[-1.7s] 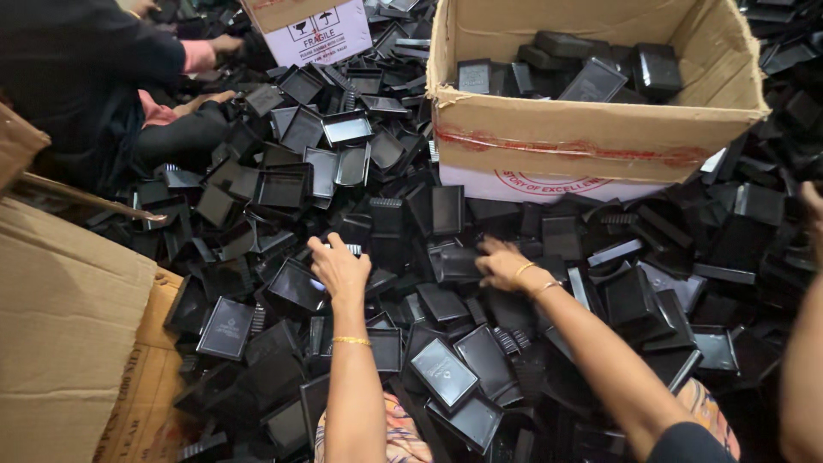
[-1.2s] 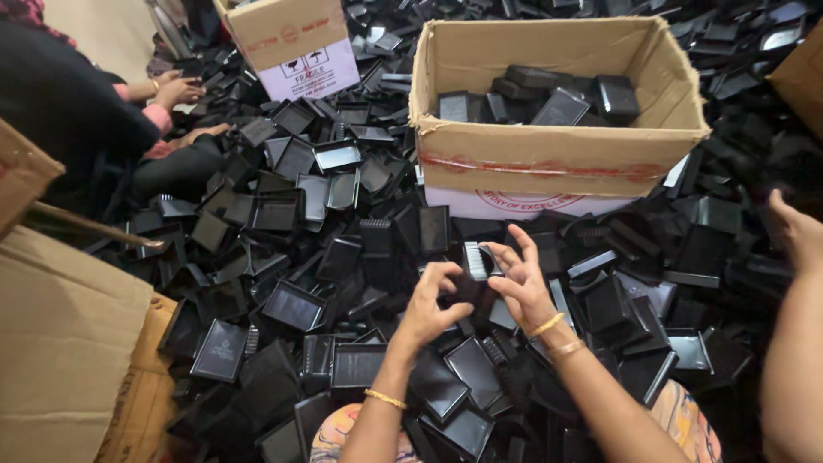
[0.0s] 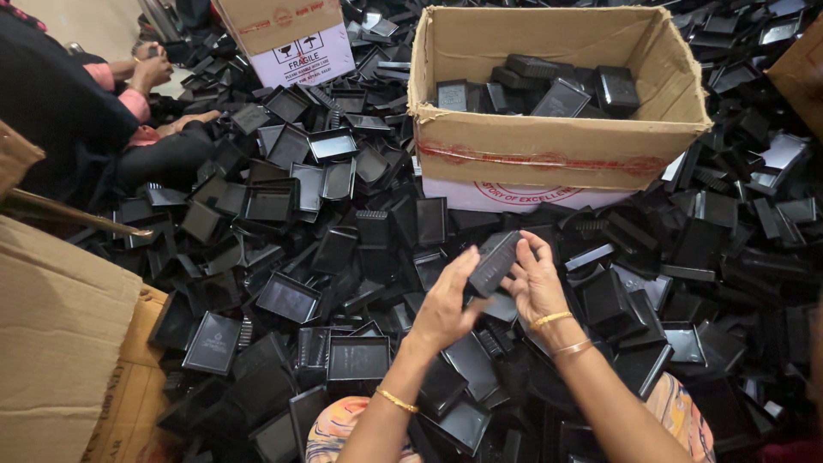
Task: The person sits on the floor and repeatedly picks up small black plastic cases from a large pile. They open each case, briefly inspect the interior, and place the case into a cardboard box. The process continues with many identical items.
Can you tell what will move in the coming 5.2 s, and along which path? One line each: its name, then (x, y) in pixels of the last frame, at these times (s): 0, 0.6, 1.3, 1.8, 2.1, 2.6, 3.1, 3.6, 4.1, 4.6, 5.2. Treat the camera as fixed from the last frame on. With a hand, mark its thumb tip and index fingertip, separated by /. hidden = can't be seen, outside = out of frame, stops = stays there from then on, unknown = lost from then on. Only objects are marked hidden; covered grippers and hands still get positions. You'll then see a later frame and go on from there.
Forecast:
black plastic case: (495, 262) (537, 68) (537, 68) (537, 68) (537, 68) (537, 68) (537, 68) (537, 68) (537, 68) (537, 68) hidden
black plastic case: hidden hidden (448, 270) (466, 258) (463, 263) (511, 144) (600, 103) hidden hidden hidden hidden
black plastic case: hidden hidden hidden hidden hidden hidden (375, 225) (373, 225) (464, 261) (469, 270) (524, 51)
left hand: (490, 305)/(472, 257) (358, 247)/(336, 216) (367, 233)/(328, 210) (454, 289)/(450, 246) (459, 291)/(454, 247) (402, 241)/(392, 218) (400, 245)/(379, 211) (394, 229)/(369, 205) (470, 297)/(453, 245) (468, 294)/(457, 270) (392, 266)/(367, 248)
right hand: (517, 249)/(518, 232) (498, 167)/(514, 143) (453, 282)/(461, 245) (470, 293)/(486, 231) (483, 271)/(499, 220) (522, 177)/(534, 149) (402, 243)/(412, 216) (408, 245)/(419, 200) (473, 293)/(478, 237) (491, 278)/(487, 242) (486, 151)/(516, 125)

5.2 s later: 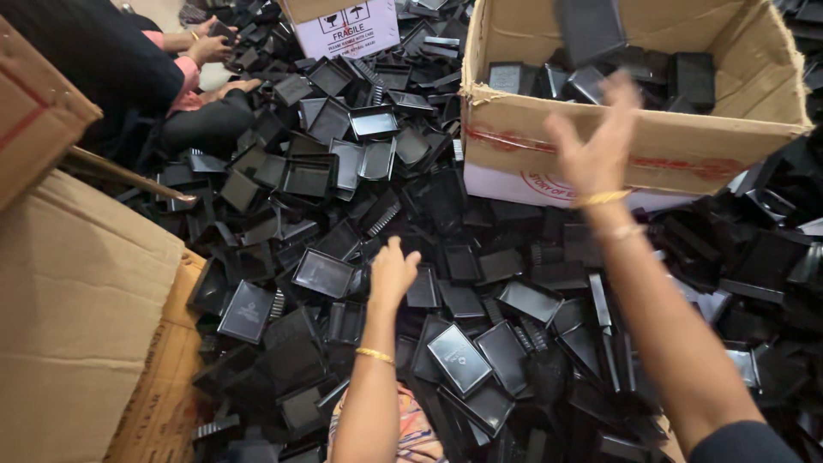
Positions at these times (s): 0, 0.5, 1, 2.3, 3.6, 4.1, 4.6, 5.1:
black plastic case: (590, 28) (656, 67) stops
black plastic case: hidden (471, 258) (519, 258) (496, 249) (684, 52) stops
black plastic case: hidden hidden hidden hidden (365, 210) (378, 208) (391, 210) (408, 212)
left hand: (422, 251)/(398, 230) (418, 257)/(421, 223) (402, 238)/(403, 227) (483, 263)/(473, 236) (359, 220)/(358, 231) (371, 217)/(367, 224) (386, 222)/(380, 226) (405, 227)/(395, 223)
right hand: (540, 137)/(578, 110) (466, 273)/(475, 250) (505, 280)/(517, 233) (519, 260)/(520, 225) (467, 239)/(454, 209) (456, 250)/(460, 245) (453, 238)/(472, 218) (443, 257)/(473, 209)

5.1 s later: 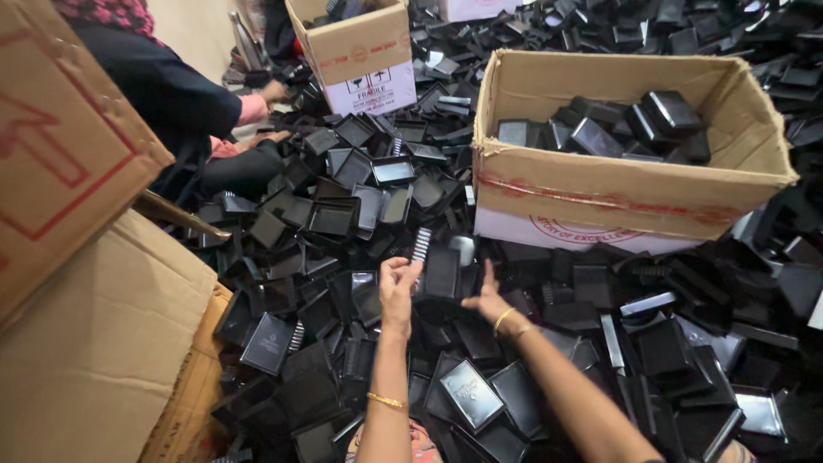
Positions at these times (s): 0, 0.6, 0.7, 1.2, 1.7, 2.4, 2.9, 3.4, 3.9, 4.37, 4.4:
black plastic case: (420, 252) (458, 303) (475, 317) (551, 382) (561, 209) (632, 127) stops
black plastic case: hidden hidden hidden hidden hidden (567, 373) (668, 416) (624, 393) (613, 391) (619, 193) (624, 164)
left hand: (418, 265)/(408, 261) (461, 318)/(444, 291) (482, 343)/(464, 304) (554, 436)/(536, 366) (490, 345)/(476, 314) (536, 371)/(555, 343) (568, 335)/(577, 295) (614, 435)/(614, 372) (602, 424)/(598, 381) (575, 226)/(592, 183) (577, 219)/(588, 177)
right hand: (454, 296)/(483, 250) (469, 296)/(456, 276) (498, 312)/(486, 283) (554, 350)/(565, 301) (586, 254)/(597, 239) (577, 406)/(582, 381) (654, 442)/(685, 374) (630, 430)/(660, 357) (635, 403)/(629, 364) (643, 358)/(659, 322) (638, 357)/(654, 326)

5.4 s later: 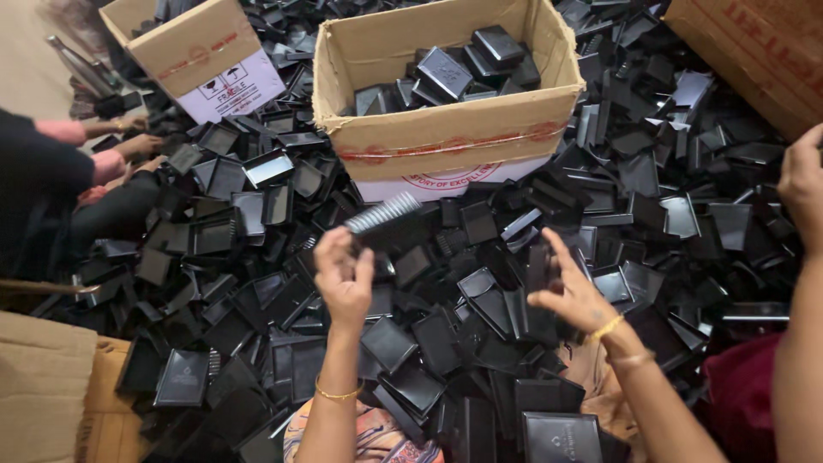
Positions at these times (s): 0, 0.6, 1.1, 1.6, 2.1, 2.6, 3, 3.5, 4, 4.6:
black plastic case: (385, 221) (461, 62) (461, 62) (461, 62) (461, 62) hidden hidden hidden hidden hidden
black plastic case: (540, 268) (559, 299) (508, 288) (510, 296) (450, 118) (470, 60) stops
black plastic case: hidden hidden hidden hidden hidden (419, 258) (392, 258) (425, 290) (493, 314) (476, 306)
left hand: (370, 247)/(345, 227) (488, 249)/(467, 240) (498, 327)/(490, 281) (505, 345)/(491, 292) (428, 176)/(422, 141) (418, 277)/(412, 238) (388, 268)/(386, 235) (432, 302)/(416, 267) (486, 351)/(476, 298) (470, 345)/(450, 304)
right hand: (533, 298)/(546, 236) (559, 307)/(559, 267) (527, 307)/(534, 259) (527, 293)/(525, 258) (530, 274)/(542, 235) (531, 275)/(549, 259) (524, 268)/(511, 240) (496, 320)/(508, 281) (499, 350)/(503, 275) (500, 306)/(494, 270)

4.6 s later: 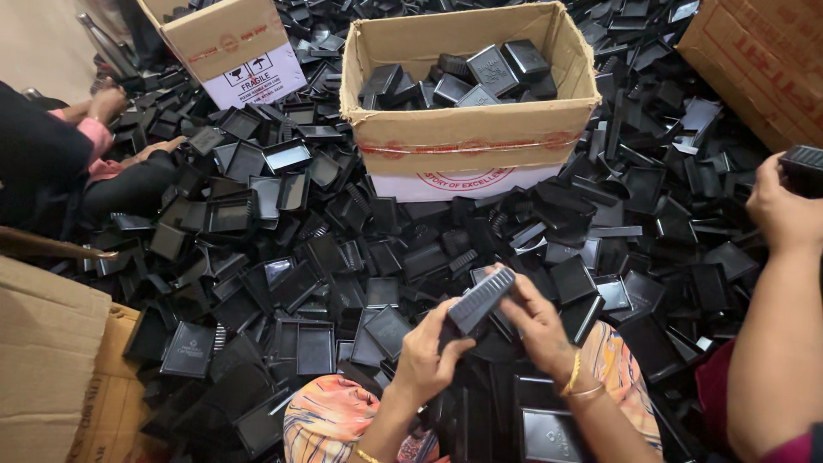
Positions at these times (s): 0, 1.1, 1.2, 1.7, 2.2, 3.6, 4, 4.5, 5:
black plastic case: (480, 302) (477, 310) (479, 310) (461, 308) (464, 327) (465, 319) (451, 222) (405, 64) (405, 64)
black plastic case: hidden hidden hidden hidden hidden hidden hidden (453, 253) (472, 248)
left hand: (472, 338)/(456, 297) (451, 331)/(451, 286) (452, 333)/(454, 288) (472, 339)/(453, 284) (470, 352)/(466, 309) (460, 346)/(445, 313) (416, 250)/(424, 218) (449, 263)/(447, 255) (452, 263)/(452, 245)
right hand: (503, 305)/(499, 270) (489, 327)/(497, 304) (490, 327)/(497, 303) (473, 340)/(477, 284) (475, 355)/(475, 310) (498, 327)/(491, 295) (520, 295)/(534, 263) (517, 298)/(522, 282) (528, 309)/(539, 260)

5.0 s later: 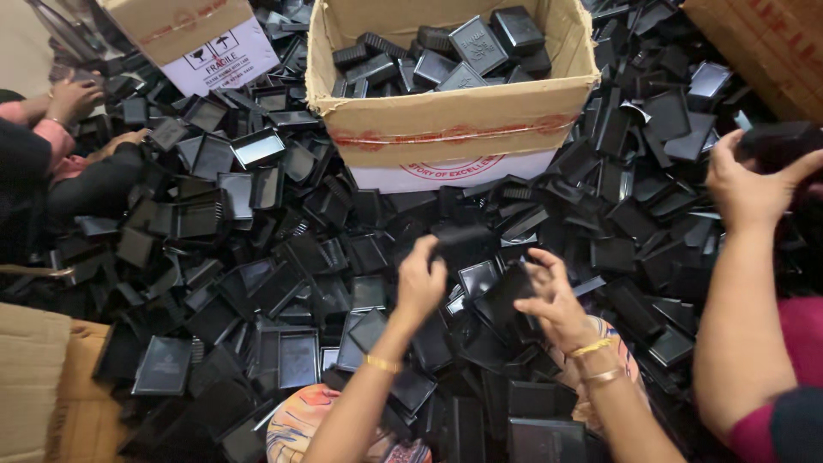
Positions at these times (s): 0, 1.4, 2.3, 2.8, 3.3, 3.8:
black plastic case: (460, 244) (476, 291) (389, 49) stops
black plastic case: hidden hidden (475, 281) (482, 287) (481, 359) (478, 365)
left hand: (440, 260)/(440, 241) (460, 320)/(449, 293) (445, 239)/(452, 228) (397, 274)/(399, 252) (473, 342)/(461, 323) (481, 378)/(460, 341)
right hand: (521, 307)/(532, 253) (508, 300)/(503, 265) (462, 301)/(472, 274) (497, 305)/(502, 264) (502, 326)/(484, 310) (520, 358)/(493, 305)

